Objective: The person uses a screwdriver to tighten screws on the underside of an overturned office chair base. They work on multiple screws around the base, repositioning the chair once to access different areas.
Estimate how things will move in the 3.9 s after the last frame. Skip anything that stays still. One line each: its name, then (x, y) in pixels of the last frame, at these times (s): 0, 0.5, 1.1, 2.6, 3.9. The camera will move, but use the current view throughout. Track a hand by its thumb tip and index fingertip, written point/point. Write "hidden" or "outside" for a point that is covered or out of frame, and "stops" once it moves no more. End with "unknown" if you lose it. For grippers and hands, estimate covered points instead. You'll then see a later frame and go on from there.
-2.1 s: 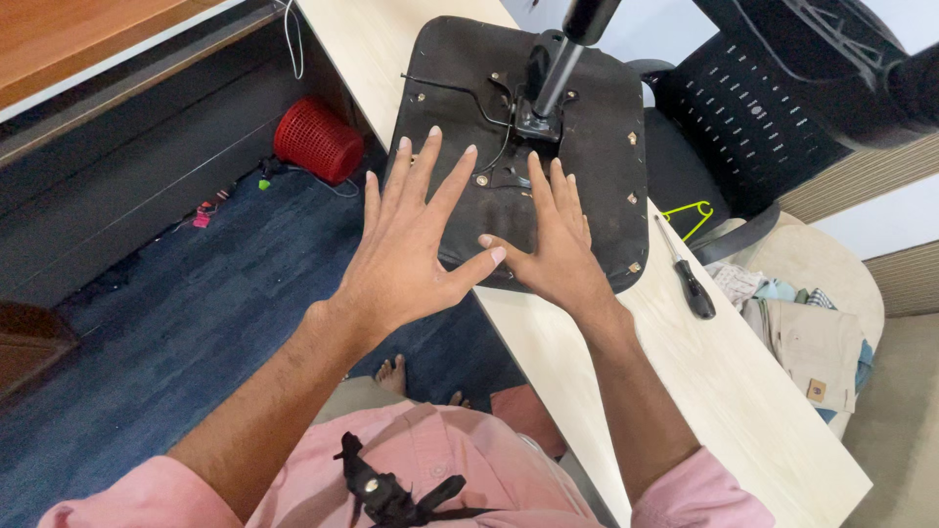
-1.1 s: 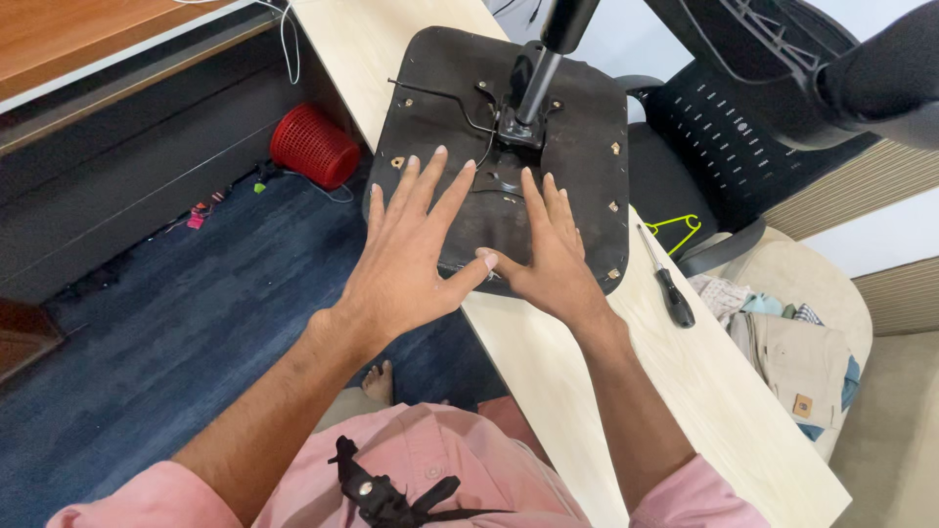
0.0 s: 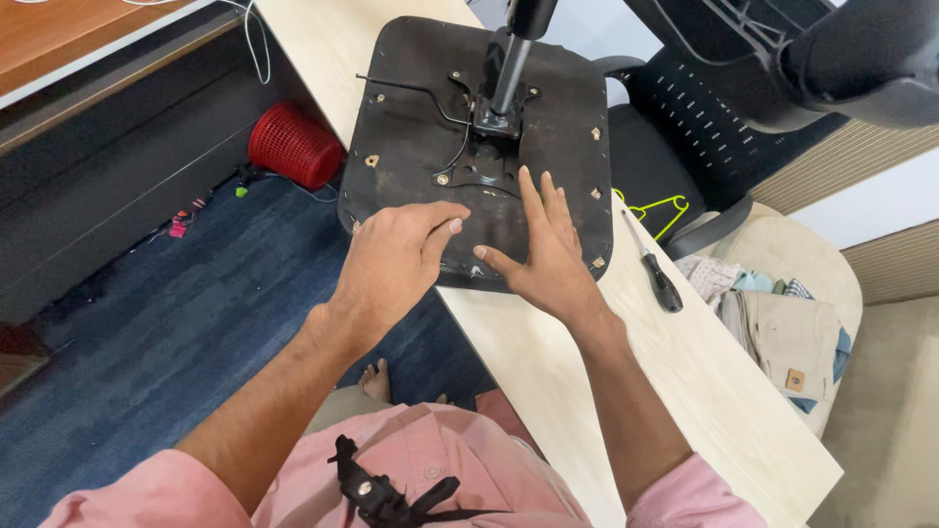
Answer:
black-handled screwdriver: (654, 268) (654, 268) (654, 268) (654, 268) (536, 234)
left hand: (456, 222)/(462, 214) (474, 240)/(462, 244) (460, 240)/(460, 203) (465, 294)/(462, 238) (491, 302)/(479, 256)

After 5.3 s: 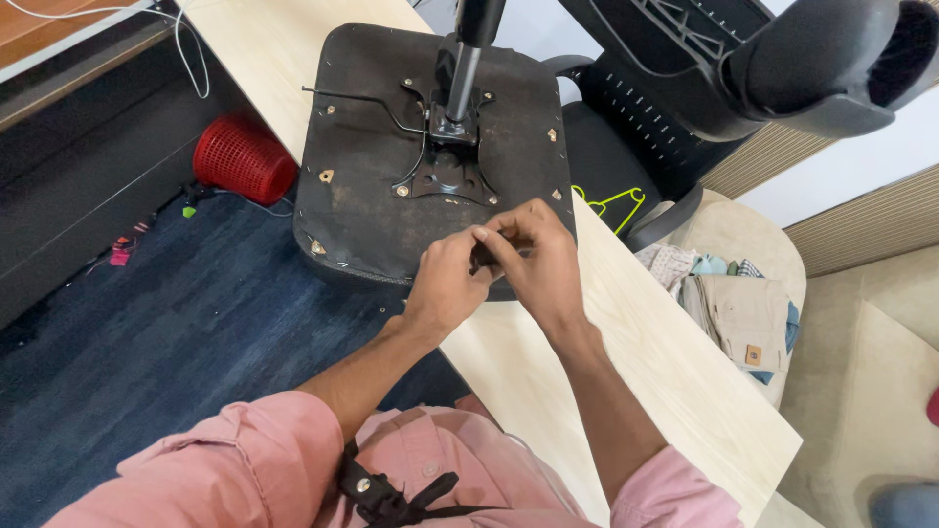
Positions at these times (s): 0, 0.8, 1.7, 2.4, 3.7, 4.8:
black-handled screwdriver: (483, 252) (499, 238) (492, 229) (501, 234) (493, 224) (498, 219)
left hand: (499, 263)/(490, 246) (476, 300)/(474, 274) (496, 243)/(498, 213) (517, 251)/(500, 212) (515, 235)/(502, 196) (520, 227)/(516, 206)
right hand: (478, 232)/(486, 227) (498, 229)/(511, 188) (494, 234)/(500, 198) (493, 216)/(513, 192) (498, 210)/(499, 184) (504, 217)/(500, 183)

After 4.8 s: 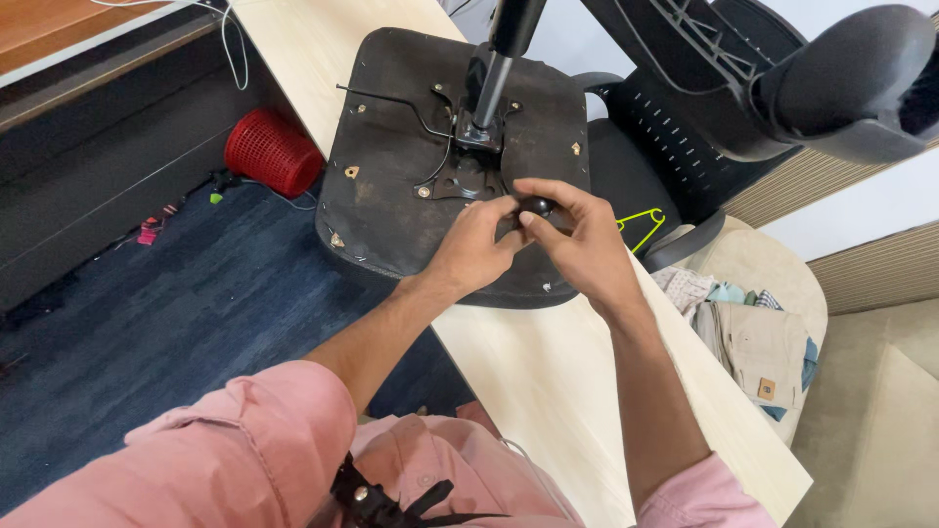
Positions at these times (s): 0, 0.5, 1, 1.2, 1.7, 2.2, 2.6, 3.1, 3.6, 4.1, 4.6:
left hand: (534, 232)/(530, 212) (535, 242)/(527, 216) (531, 237)/(516, 200) (528, 240)/(523, 212) (531, 233)/(522, 197) (526, 231)/(514, 210) (525, 234)/(513, 203) (528, 227)/(524, 201) (541, 235)/(524, 194) (530, 232)/(521, 206) (530, 224)/(529, 207)

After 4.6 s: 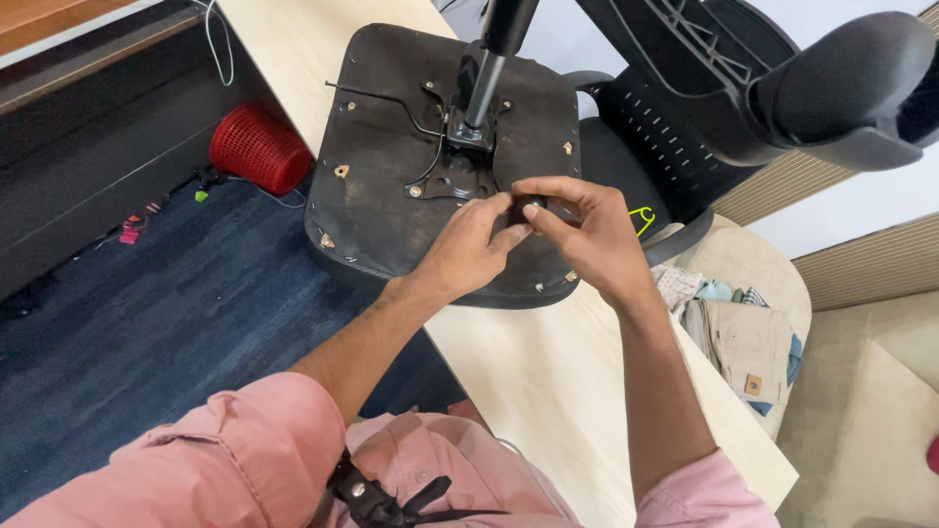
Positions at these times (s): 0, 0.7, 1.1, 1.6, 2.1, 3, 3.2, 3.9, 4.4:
left hand: (531, 227)/(529, 209) (534, 233)/(531, 207) (533, 230)/(534, 203) (534, 235)/(522, 211) (533, 231)/(530, 206) (538, 234)/(527, 202) (536, 229)/(531, 188) (532, 236)/(522, 175) (539, 245)/(524, 176)

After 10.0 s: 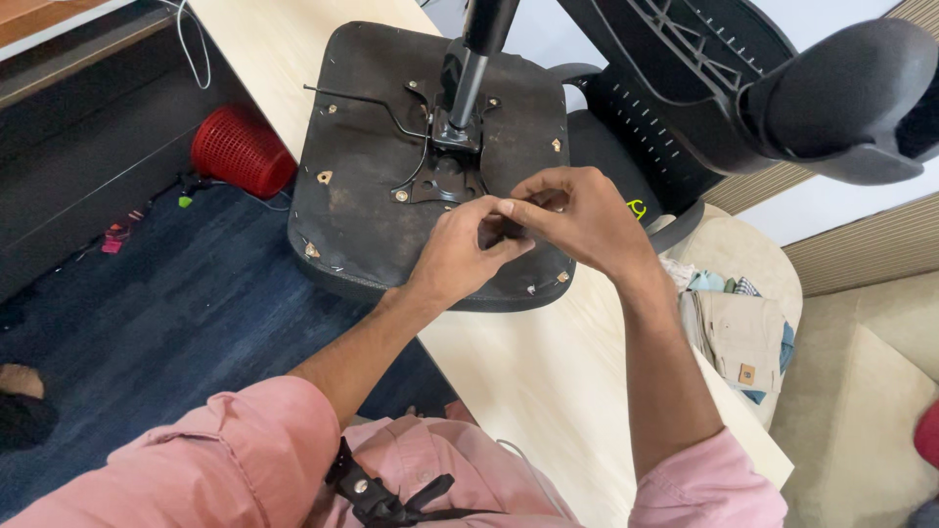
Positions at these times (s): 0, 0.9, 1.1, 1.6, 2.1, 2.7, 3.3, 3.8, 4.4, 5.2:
right hand: (512, 212)/(521, 206) (506, 214)/(504, 197) (506, 213)/(522, 205) (506, 204)/(505, 195) (510, 208)/(515, 199) (507, 201)/(502, 192) (511, 201)/(517, 200) (518, 206)/(510, 189) (515, 210)/(519, 199) (520, 209)/(516, 192)

